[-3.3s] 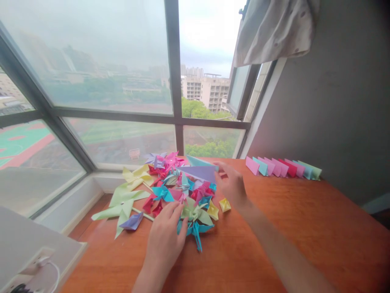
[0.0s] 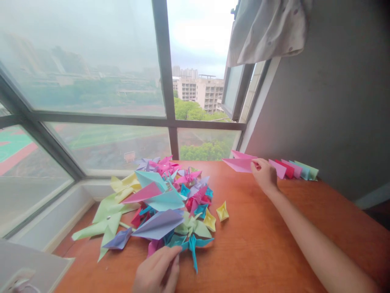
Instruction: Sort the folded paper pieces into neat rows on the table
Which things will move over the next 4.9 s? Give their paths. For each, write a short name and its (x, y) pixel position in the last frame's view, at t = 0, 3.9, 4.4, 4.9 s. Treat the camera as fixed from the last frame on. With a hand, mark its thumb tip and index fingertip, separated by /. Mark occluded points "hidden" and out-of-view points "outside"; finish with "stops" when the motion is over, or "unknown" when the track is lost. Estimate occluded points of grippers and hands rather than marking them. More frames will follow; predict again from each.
pair of pink paper airplanes: (242, 163) (174, 170) stops
pink paper airplane: (296, 170) (292, 168) (255, 171) (180, 177)
light blue paper airplane: (303, 171) (298, 165) (248, 164) (174, 159)
right hand: (253, 164)/(250, 162) (299, 170)/(304, 169) (267, 165)/(264, 163) (190, 165)/(177, 163)

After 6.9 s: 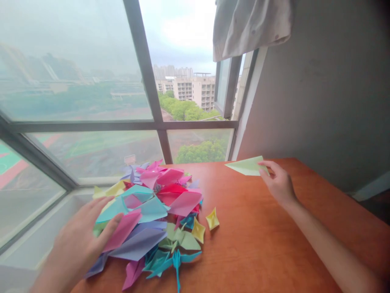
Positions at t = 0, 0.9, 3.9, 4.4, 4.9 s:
purple paper airplane: (141, 242) (168, 253) (151, 258) stops
pink paper airplane: (131, 233) (158, 231) (131, 250) stops
light blue paper airplane: (122, 204) (141, 191) stops
light green paper airplane: (248, 166) (160, 198) (167, 202) stops
right hand: (262, 171)/(259, 165) (169, 208)/(162, 206) (229, 239)/(222, 239) stops

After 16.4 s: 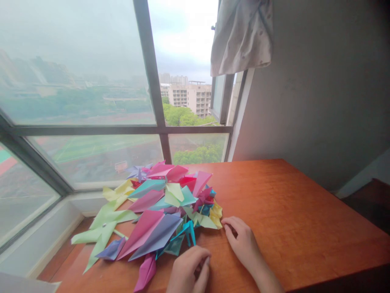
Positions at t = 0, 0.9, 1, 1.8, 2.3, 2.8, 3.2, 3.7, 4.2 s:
pink paper airplane: (143, 231) (143, 231) (143, 231) (143, 231) (143, 231) (143, 231) (135, 234) (225, 223) (246, 251)
left hand: (206, 260)/(213, 264) (206, 259)/(212, 261) (205, 259)/(212, 260) (206, 260)/(213, 261) (205, 262)/(213, 262) (205, 265)/(212, 271) (206, 262)/(213, 266) (202, 255)/(205, 241) (226, 251)/(229, 251)
right hand: (226, 225)/(221, 226) (227, 226)/(221, 226) (227, 225)/(221, 227) (227, 226)/(221, 227) (211, 216)/(206, 214) (147, 223)/(135, 214) (149, 219)/(143, 223) (248, 220)/(245, 224) (270, 252)/(268, 258)

